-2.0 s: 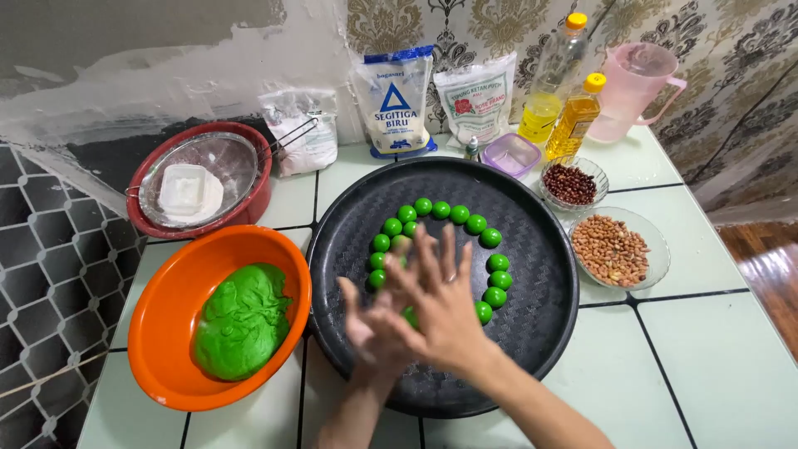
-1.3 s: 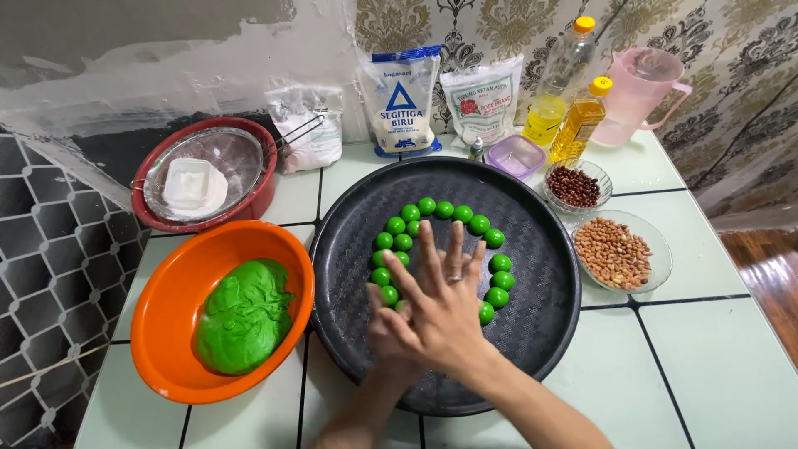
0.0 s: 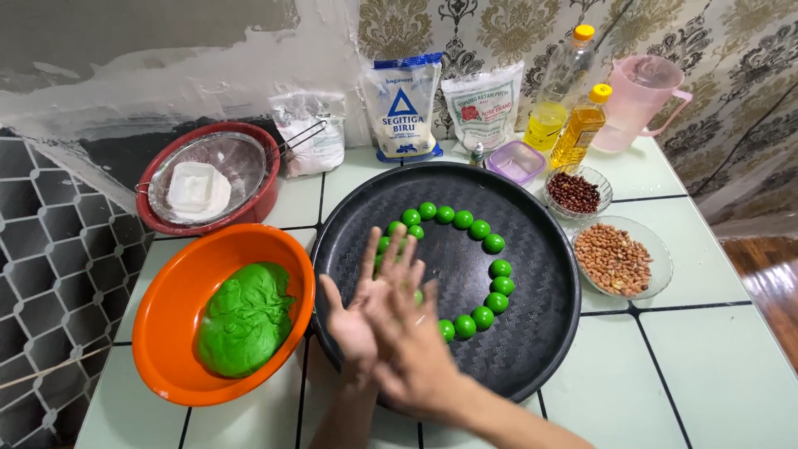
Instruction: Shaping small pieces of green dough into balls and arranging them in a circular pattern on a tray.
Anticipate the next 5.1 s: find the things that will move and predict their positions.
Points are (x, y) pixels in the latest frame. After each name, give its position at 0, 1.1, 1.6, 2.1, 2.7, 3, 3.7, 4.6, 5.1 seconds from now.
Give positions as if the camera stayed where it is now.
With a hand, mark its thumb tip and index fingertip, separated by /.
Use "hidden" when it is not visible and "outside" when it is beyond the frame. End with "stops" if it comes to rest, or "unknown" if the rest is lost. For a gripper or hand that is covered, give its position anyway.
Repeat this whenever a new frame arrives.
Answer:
green dough ball: hidden hidden hidden (449, 280) hidden hidden (446, 279) (431, 300) (426, 300)
left hand: (328, 275)/(383, 231) (492, 368)/(492, 270) (485, 329)/(470, 240) (477, 286)/(478, 231) (521, 364)/(517, 265) (489, 321)/(489, 259) (454, 277)/(453, 225) (415, 266)/(426, 224) (397, 257)/(418, 219)
right hand: (371, 350)/(373, 292) (491, 248)/(451, 218) (478, 250)/(431, 230) (495, 239)/(454, 213) (509, 230)/(469, 197) (498, 243)/(460, 212) (492, 258)/(462, 217) (463, 275)/(457, 217) (438, 266)/(439, 208)

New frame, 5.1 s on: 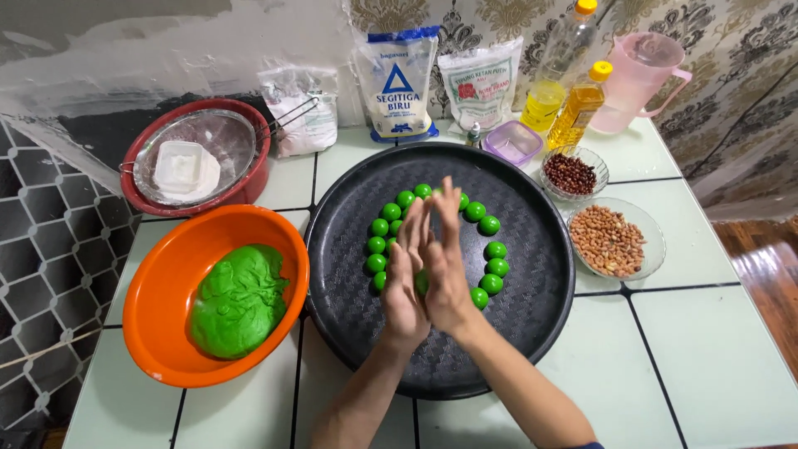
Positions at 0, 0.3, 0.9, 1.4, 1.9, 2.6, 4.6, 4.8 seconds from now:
green dough ball: (421, 282) (419, 283) (404, 282) hidden hidden hidden hidden hidden
left hand: (392, 238)/(413, 200) (395, 240)/(418, 204) (351, 222)/(390, 185) (373, 241)/(410, 207) (372, 241)/(414, 209) (396, 241)/(430, 212) (388, 245)/(438, 220) (366, 228)/(420, 205)
right hand: (434, 247)/(436, 188) (424, 257)/(428, 199) (377, 276)/(389, 228) (388, 281)/(394, 224) (395, 259)/(404, 202) (388, 269)/(395, 213) (381, 282)/(386, 229) (390, 266)/(400, 213)

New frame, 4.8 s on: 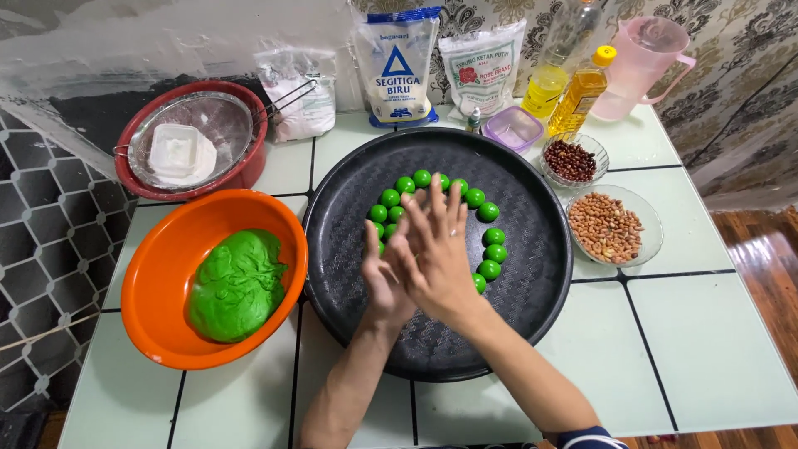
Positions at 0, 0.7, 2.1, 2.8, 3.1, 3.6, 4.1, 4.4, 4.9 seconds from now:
green dough ball: hidden hidden hidden hidden (412, 258) (404, 252) (410, 270) (412, 267) (401, 280)
left hand: (365, 213)/(418, 192) (412, 238)/(440, 199) (352, 224)/(397, 185) (331, 229)/(389, 184) (360, 229)/(405, 200) (362, 233)/(389, 188) (379, 226)/(406, 186) (353, 239)/(398, 183) (360, 248)/(386, 184)
right hand: (388, 251)/(398, 198) (390, 242)/(398, 193) (356, 303)/(366, 237) (361, 296)/(371, 235) (428, 214)/(428, 175) (413, 269)/(414, 236) (400, 277)/(404, 228) (396, 311)/(410, 226) (384, 351)/(397, 265)

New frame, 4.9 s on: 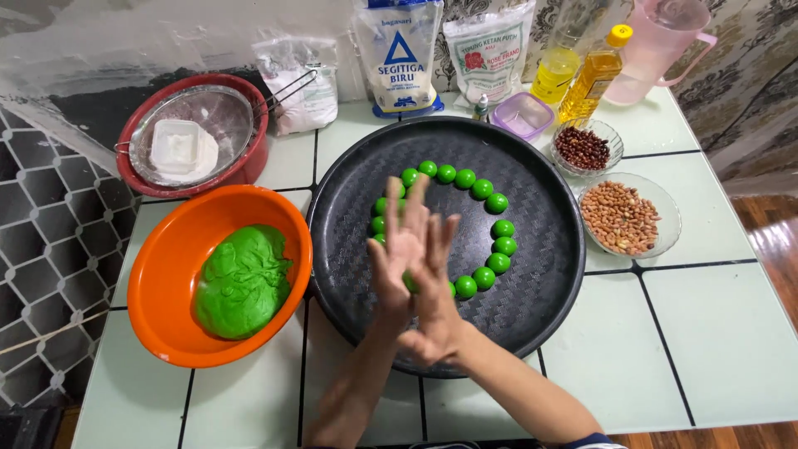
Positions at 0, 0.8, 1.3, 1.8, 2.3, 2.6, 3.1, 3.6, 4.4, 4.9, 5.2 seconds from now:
green dough ball: (410, 281) (428, 283) (442, 281) (430, 287) (419, 293) (425, 291) (434, 288) (420, 259) (450, 261) (433, 266) (434, 268)
left hand: (367, 247)/(393, 179) (381, 258)/(405, 178) (398, 274)/(436, 197) (376, 234)/(430, 204) (362, 232)/(427, 207) (416, 286)/(433, 229) (408, 246)/(440, 226) (384, 228)/(419, 212) (319, 210)/(335, 175) (326, 204)/(332, 175) (327, 203)/(333, 178)
right hand: (394, 354)/(406, 266) (472, 303)/(469, 224) (506, 266)/(502, 185) (390, 287)/(398, 207) (385, 311)/(375, 244) (373, 295)/(365, 233) (432, 230)/(435, 184) (433, 278)/(431, 248) (442, 271)/(436, 246) (431, 276)/(426, 260) (433, 275)/(429, 256)

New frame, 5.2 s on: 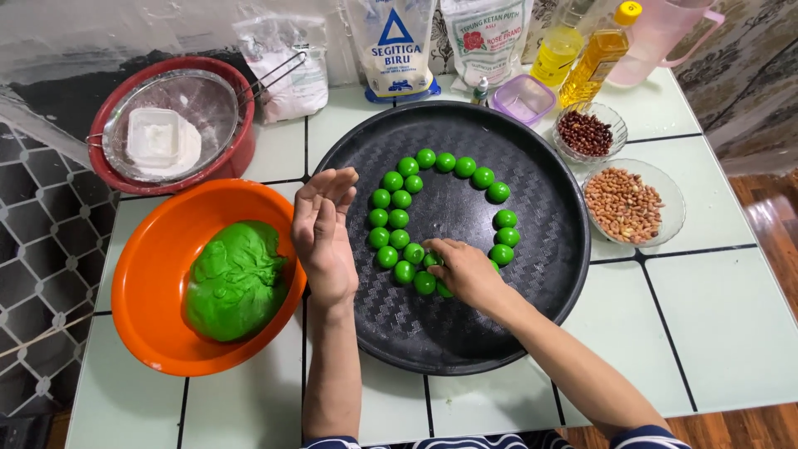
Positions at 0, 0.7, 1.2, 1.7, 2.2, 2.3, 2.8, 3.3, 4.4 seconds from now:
piece of green dough: hidden hidden hidden hidden (247, 262) (245, 263) (243, 261) (226, 259) (158, 255)
left hand: (324, 203)/(329, 174) (281, 232)/(287, 200) (264, 295)/(277, 254) (261, 277)/(263, 277) (260, 276)/(253, 251) (254, 278)/(250, 249) (242, 254)/(250, 242) (250, 268)/(236, 242) (178, 247)/(142, 239)
right hand: (432, 270)/(427, 250) (426, 265)/(419, 243) (294, 269)/(276, 266) (269, 263)/(258, 245) (266, 264)/(263, 243) (260, 270)/(264, 249) (247, 278)/(258, 243) (249, 269)/(257, 258) (251, 268)/(258, 265)

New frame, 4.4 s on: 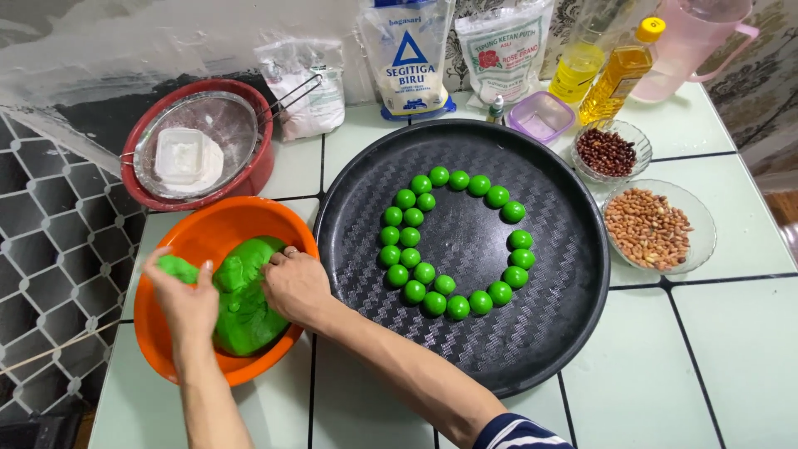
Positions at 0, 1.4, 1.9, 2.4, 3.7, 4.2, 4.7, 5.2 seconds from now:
piece of green dough: (177, 268) (244, 282) (245, 285) (231, 278) (396, 231) (445, 234) (443, 234) (572, 218)
left hand: (196, 261)/(163, 253) (267, 282)/(267, 271) (265, 287)/(273, 266) (251, 262)/(249, 258) (383, 232)/(392, 197) (443, 239)/(447, 220) (437, 233)/(440, 227) (318, 218)/(331, 221)
right hand: (265, 282)/(272, 279) (271, 276)/(274, 278) (276, 277)/(275, 280) (266, 280)/(269, 277) (458, 226)/(435, 201) (442, 239)/(439, 199) (437, 240)/(424, 215) (594, 191)/(566, 198)

